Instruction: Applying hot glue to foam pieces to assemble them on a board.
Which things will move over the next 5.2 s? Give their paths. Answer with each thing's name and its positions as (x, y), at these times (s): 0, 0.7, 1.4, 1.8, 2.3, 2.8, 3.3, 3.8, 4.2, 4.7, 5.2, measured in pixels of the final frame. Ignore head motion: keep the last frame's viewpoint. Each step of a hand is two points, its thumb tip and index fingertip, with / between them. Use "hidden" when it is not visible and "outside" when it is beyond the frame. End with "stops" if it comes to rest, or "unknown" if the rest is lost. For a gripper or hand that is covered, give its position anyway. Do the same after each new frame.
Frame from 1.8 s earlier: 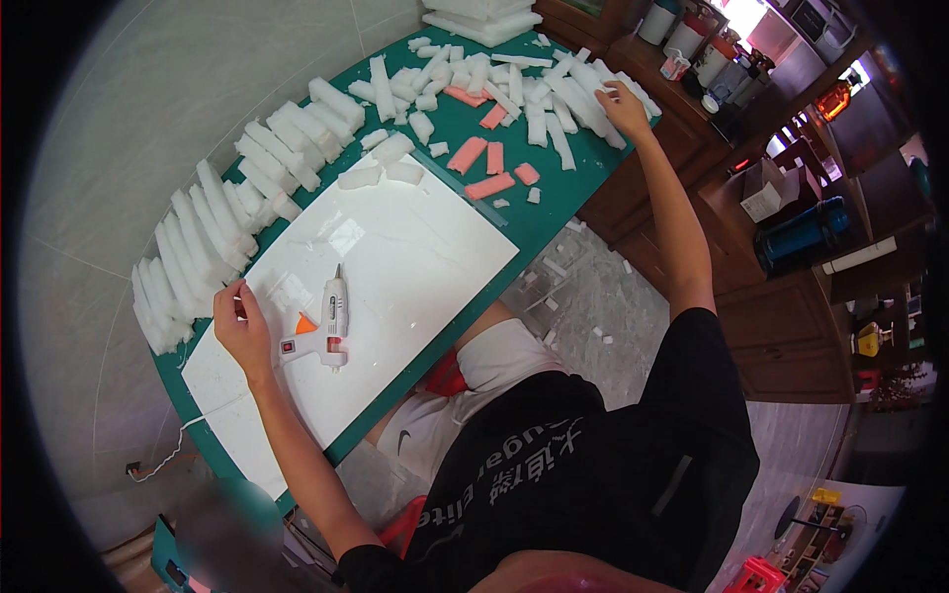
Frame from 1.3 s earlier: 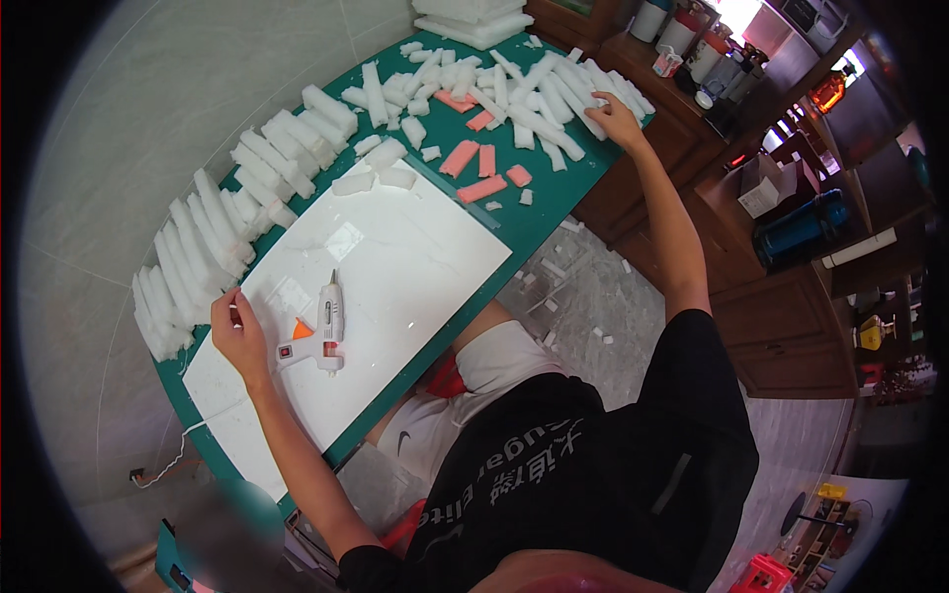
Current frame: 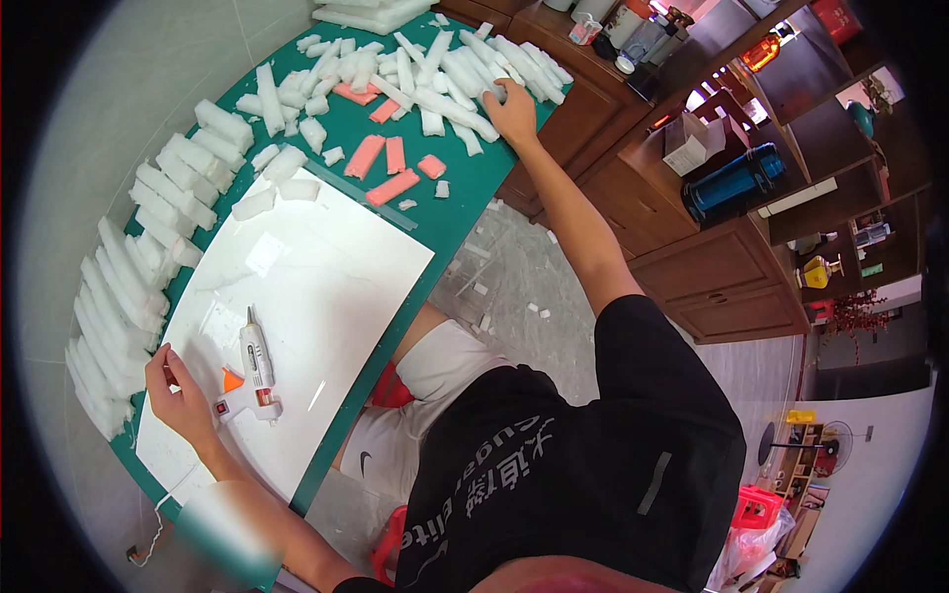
long white foam strip: hidden hidden (496, 29) (521, 27) (461, 41) (422, 48) (414, 40) (419, 36) outside (148, 287) (163, 295)
long white foam strip: hidden hidden (397, 64) (397, 64) (397, 64) (397, 64) (355, 49) (314, 36) (284, 29) (113, 374) (134, 353)
left hand: (166, 352)/(163, 343) (170, 349)/(168, 340) (173, 346)/(173, 338) (175, 346)/(174, 338) (176, 341)/(176, 334) (181, 336)/(180, 330) (182, 339)/(181, 332) (183, 338)/(183, 332) (186, 334)/(184, 327) (188, 321)/(173, 301) (191, 324)/(179, 311)
right hand: (484, 93)/(493, 83) (500, 91)/(499, 79) (509, 39)/(510, 37) (538, 43)/(538, 39) (473, 54)/(479, 42) (438, 60)/(445, 40) (413, 51)/(419, 37) (410, 55)/(419, 41) (387, 12)/(389, 4) (212, 286)/(191, 277) (221, 299)/(194, 277)

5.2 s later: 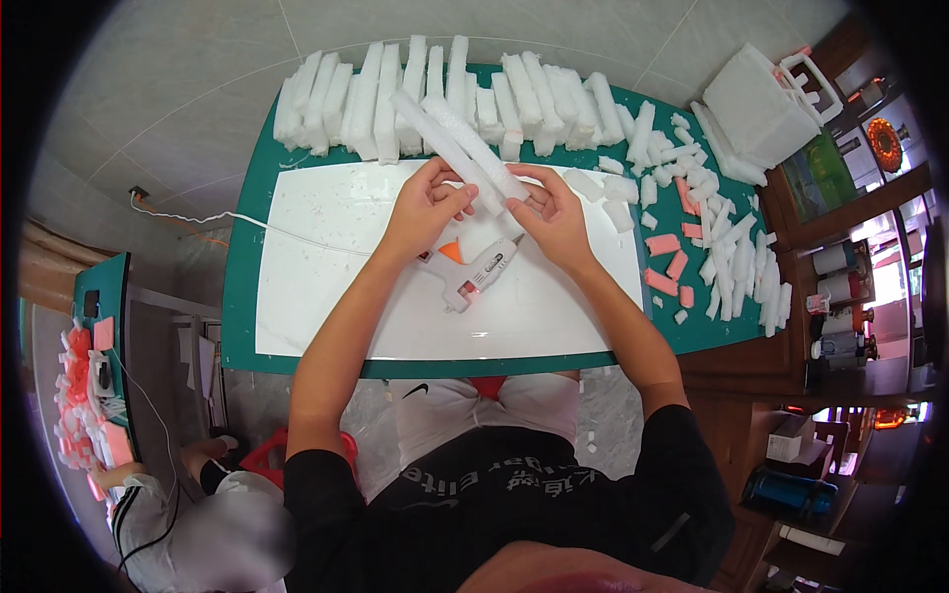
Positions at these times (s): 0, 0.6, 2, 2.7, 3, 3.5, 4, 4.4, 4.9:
long white foam strip: (474, 147) (479, 145) (439, 160) (452, 182) (494, 206) (489, 203) (485, 205) (489, 205) (496, 198)
long white foam strip: (446, 150) (464, 153) (430, 157) (444, 173) (485, 192) (477, 189) (473, 191) (480, 191) (501, 185)
left hand: (471, 188)/(466, 168) (475, 199)/(471, 183) (459, 200)/(457, 165) (452, 216)/(456, 177) (455, 221)/(467, 177) (446, 224)/(455, 180) stops
right hand: (508, 205)/(509, 170) (506, 203)/(500, 173) (472, 226)/(469, 193) (496, 218)/(529, 152) (491, 223)/(513, 174) (501, 203)/(510, 188) (491, 213)/(509, 190) (497, 208)/(515, 181) (511, 198)/(565, 150)

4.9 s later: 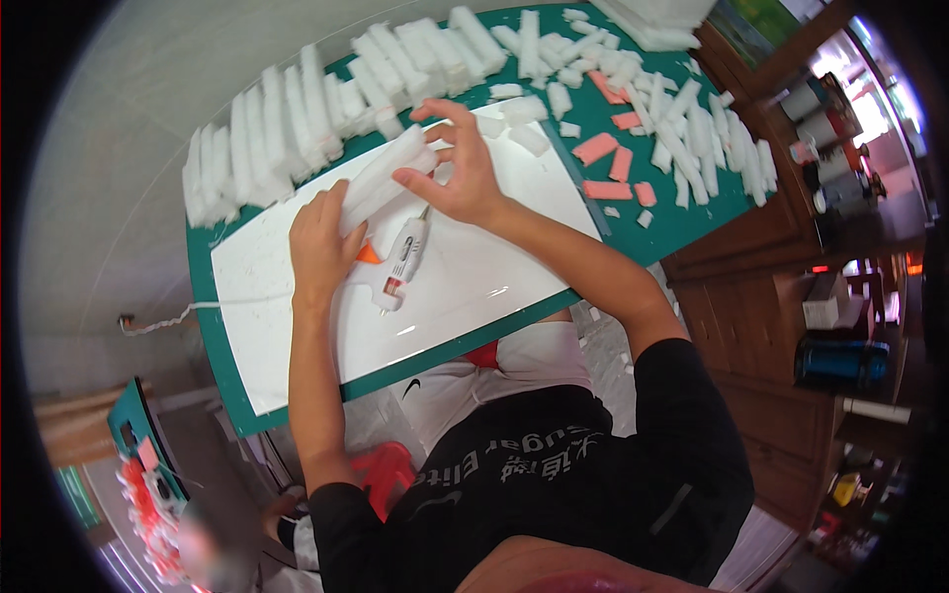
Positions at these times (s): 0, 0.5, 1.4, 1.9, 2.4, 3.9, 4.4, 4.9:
long white foam strip: (377, 172) (381, 146) (380, 178) (366, 176) (368, 173) (386, 171) stops
left hand: (356, 225)/(342, 179) (358, 197)/(325, 160) (345, 197)/(339, 199) (342, 202)/(331, 187) (342, 207)/(332, 187) (347, 203)/(338, 182) stops
right hand: (395, 178)/(423, 105) (416, 133)/(424, 107) (411, 161)/(420, 152) (400, 161)/(413, 148) (402, 167)/(408, 151) (682, 104)/(684, 83) (637, 124)/(641, 94) (647, 104)/(654, 94)

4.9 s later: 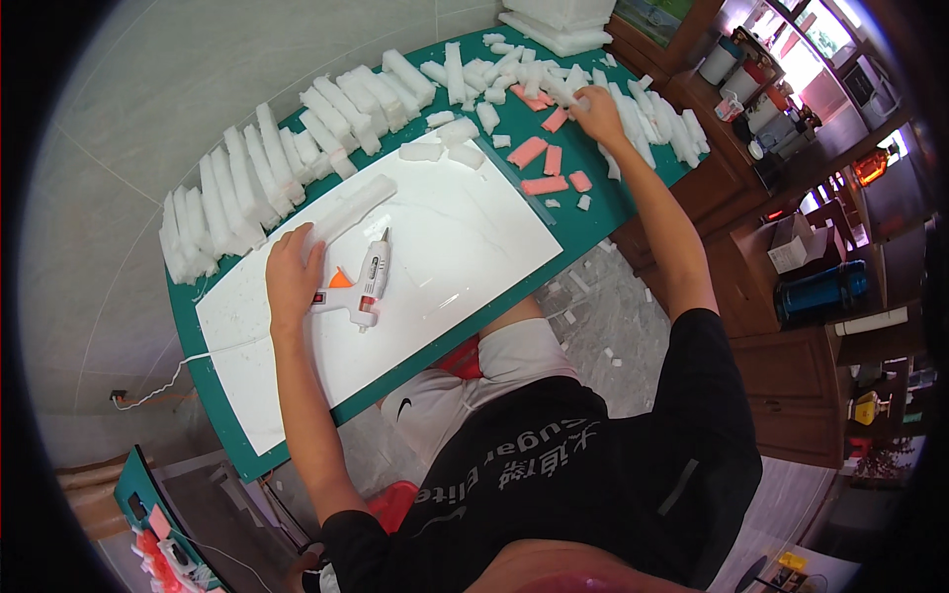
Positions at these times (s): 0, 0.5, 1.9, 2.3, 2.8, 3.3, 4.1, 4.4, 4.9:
long white foam strip: (347, 206) (346, 206) (346, 204) (344, 205) (345, 206) (345, 206) (326, 203) stops
thin white foam strip: (602, 89) (617, 42) (602, 91) (602, 91) (602, 91) hidden hidden hidden hidden
small white foam scrap: (584, 203) (584, 203) (584, 203) (584, 203) (583, 205) (529, 178) (409, 181) (410, 193) (415, 197)
tiny white foam scrap: hidden (591, 131) (599, 159) (587, 186) hidden hidden (379, 213) stops
short white foam strip: (564, 93) (536, 100) stops
right hand: (570, 105)/(575, 94) (620, 54)/(617, 53) (594, 163)/(590, 152) (588, 194)/(582, 184) (584, 207)/(584, 199) (537, 184)/(523, 164) (415, 178)/(402, 158) (410, 183)/(397, 173) (406, 181)/(403, 175)

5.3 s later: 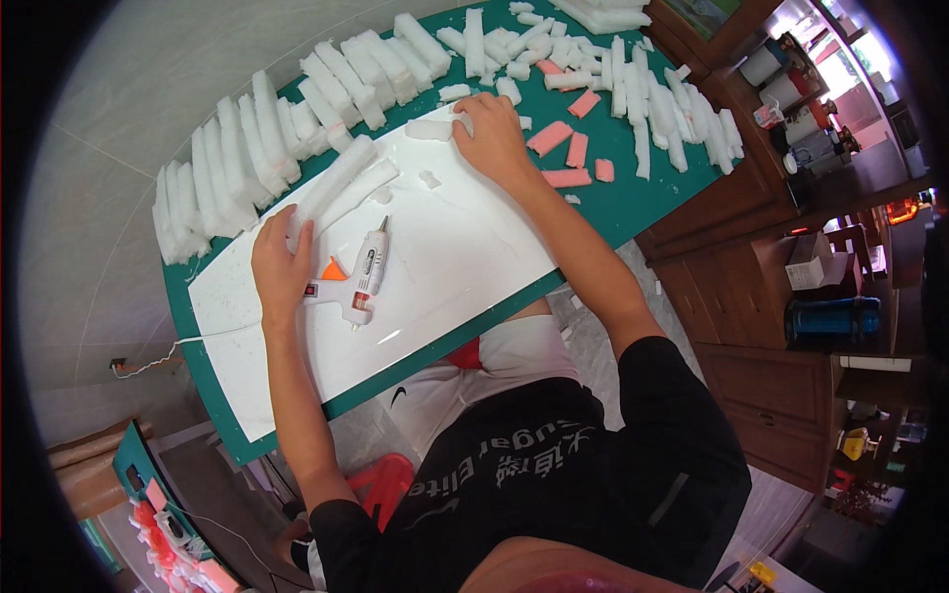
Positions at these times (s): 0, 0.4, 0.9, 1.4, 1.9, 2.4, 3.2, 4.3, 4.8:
small white foam scrap: (429, 179) (424, 161) (448, 108) hidden hidden hidden hidden hidden hidden
short white foam strip: (568, 80) (568, 80) (568, 80) (568, 80) (563, 79) (566, 104) stops
right hand: (456, 119)/(456, 110) (422, 167)/(418, 154) (451, 114)/(444, 102) (474, 101)/(464, 96) (568, 80)/(571, 73) (554, 63)/(555, 45) (606, 88)/(590, 79) (573, 54)/(573, 44) (563, 60)/(551, 47)

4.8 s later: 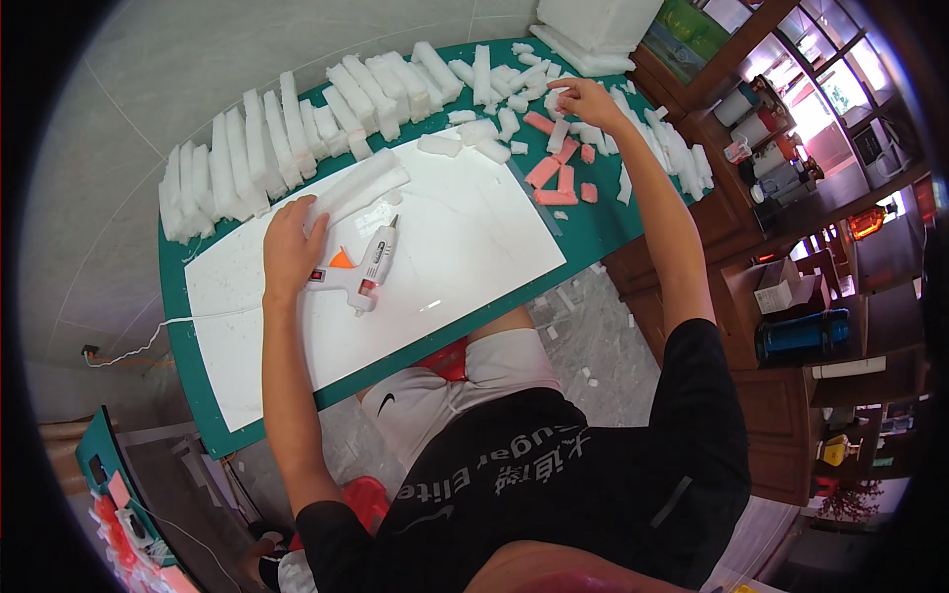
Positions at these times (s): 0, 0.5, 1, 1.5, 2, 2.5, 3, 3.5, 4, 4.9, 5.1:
small white foam block: (556, 96) (566, 104) (527, 137) (519, 145) (516, 151) (520, 155) (527, 152) (441, 126) (414, 140) stops
right hand: (556, 98)/(547, 86) (564, 107)/(555, 97) (530, 134)/(527, 131) (521, 143)/(522, 144) (519, 153)/(516, 140) (521, 160)/(524, 147) (526, 159)/(527, 145) (441, 133)/(449, 112) (409, 149)/(416, 129) stops

